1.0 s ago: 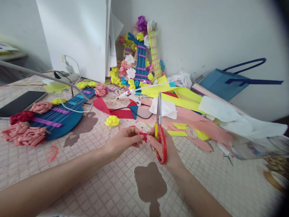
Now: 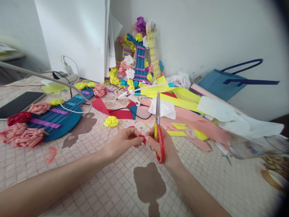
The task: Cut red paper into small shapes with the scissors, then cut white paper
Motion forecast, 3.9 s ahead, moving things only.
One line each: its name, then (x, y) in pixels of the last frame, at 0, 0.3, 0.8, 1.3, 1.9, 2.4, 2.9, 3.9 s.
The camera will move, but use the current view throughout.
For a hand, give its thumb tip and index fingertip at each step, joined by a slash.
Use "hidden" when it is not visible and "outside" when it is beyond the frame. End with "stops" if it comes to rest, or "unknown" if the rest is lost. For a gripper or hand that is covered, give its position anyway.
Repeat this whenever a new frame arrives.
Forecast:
left hand: (146, 139)/(141, 140) (146, 135)/(142, 140) (147, 134)/(143, 139) (146, 133)/(143, 141) (151, 147)/(145, 149) (148, 140)/(143, 144) (149, 141)/(144, 146) (147, 138)/(141, 143)
right hand: (145, 137)/(151, 136) (146, 136)/(152, 135) (147, 135)/(153, 135) (147, 134)/(153, 135) (147, 136)/(152, 136) (150, 130)/(152, 134) (144, 135)/(151, 135) (148, 131)/(151, 135)

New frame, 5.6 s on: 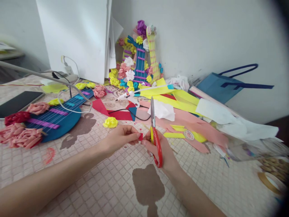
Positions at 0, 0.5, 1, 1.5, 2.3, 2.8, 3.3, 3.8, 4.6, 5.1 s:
small red paper piece: (140, 137) (140, 135) (141, 139) (142, 140) (142, 143) (142, 145) (140, 146) (139, 149) (139, 149) (138, 151)
left hand: (143, 135)/(139, 139) (143, 135)/(139, 138) (143, 139)/(140, 142) (142, 138)/(145, 139) (142, 138)/(144, 140) (141, 140)/(143, 145) (142, 141)/(143, 146) (141, 142)/(145, 148) (140, 144)/(145, 150) (142, 147)/(143, 153)
right hand: (140, 141)/(147, 139) (142, 138)/(148, 138) (143, 137)/(148, 137) (143, 137)/(149, 137) (143, 139)/(148, 138) (143, 141)/(147, 138) (142, 142)/(145, 140) (141, 145)/(144, 141) (140, 147)/(143, 143) (139, 149)/(143, 143)

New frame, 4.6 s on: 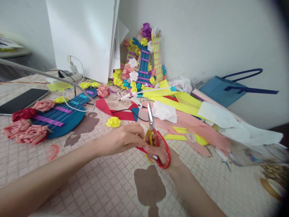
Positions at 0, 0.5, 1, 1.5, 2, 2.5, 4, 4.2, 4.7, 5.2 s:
small red paper piece: (142, 149) (141, 151) (141, 150) (141, 150) (142, 150) (143, 148) (144, 149) (143, 147) (145, 147) (144, 143)
left hand: (144, 144)/(148, 150) (145, 147)/(146, 153) (145, 147)/(148, 152) (144, 145)/(147, 152) (145, 147)/(148, 152) (146, 144)/(148, 149) (146, 145)/(148, 151) (145, 142)/(149, 149) (146, 145)/(148, 148) (144, 139)/(149, 141)
right hand: (143, 147)/(146, 143) (142, 149)/(146, 144) (142, 150)/(146, 146) (143, 148)/(147, 144) (143, 148)/(146, 143) (144, 146)/(148, 143) (144, 146)/(148, 142) (145, 145)/(148, 142) (145, 145)/(148, 142) (147, 141)/(150, 140)

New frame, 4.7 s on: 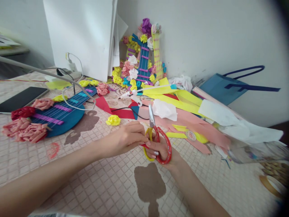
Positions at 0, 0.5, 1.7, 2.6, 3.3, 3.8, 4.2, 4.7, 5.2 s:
red and yellow handled scissors: (153, 128) (155, 127) (159, 126) (158, 127) (160, 126) (160, 127) (160, 128) (160, 128) (146, 136)
small red paper piece: (144, 145) (144, 141) (146, 141) (145, 141) (145, 138) (146, 138) (145, 135) (142, 132) (133, 115)
left hand: (146, 143)/(148, 146) (144, 137)/(149, 139) (145, 135)/(147, 139) (141, 136)/(144, 140) (137, 122)/(130, 131) (148, 136)/(142, 141) (147, 133)/(143, 138) (145, 130)/(142, 135) (134, 114)/(131, 117)
right hand: (145, 143)/(148, 140) (147, 139)/(150, 138) (148, 137)/(151, 135) (147, 138)/(150, 136) (148, 136)/(153, 134) (147, 135)/(152, 135) (146, 139)/(152, 135) (148, 135)/(152, 136) (140, 146)/(143, 147)

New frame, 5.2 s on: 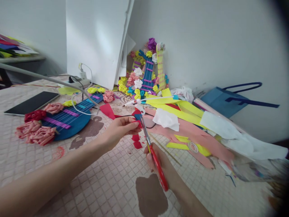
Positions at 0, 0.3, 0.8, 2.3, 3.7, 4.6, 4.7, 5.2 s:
red and yellow handled scissors: (149, 145) (148, 145) (147, 145) (147, 145) (159, 139) (162, 139) (164, 138) (158, 138)
small red paper piece: (138, 124) (136, 121) (137, 121) (137, 121) (143, 137) (146, 149) (146, 149) (145, 152)
left hand: (139, 123)/(136, 126) (137, 119)/(133, 121) (138, 119)/(133, 121) (137, 119)/(133, 122) (147, 136)/(143, 139) (150, 149)/(148, 148) (147, 151)/(147, 145) (144, 151)/(144, 144)
right hand: (143, 155)/(146, 156) (142, 157)/(146, 159) (143, 154)/(146, 159) (142, 154)/(149, 159) (150, 145)/(153, 150) (150, 146)/(155, 145) (151, 145)/(156, 144) (147, 149)/(153, 146)

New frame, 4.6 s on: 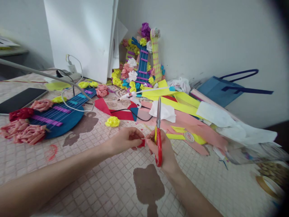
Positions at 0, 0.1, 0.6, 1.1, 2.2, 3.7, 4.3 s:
left hand: (145, 142)/(144, 140) (143, 143)/(143, 138) (140, 143)/(140, 137) (135, 141)/(144, 143) (144, 143)/(141, 134) (144, 132)/(143, 142) (149, 145)/(146, 148)

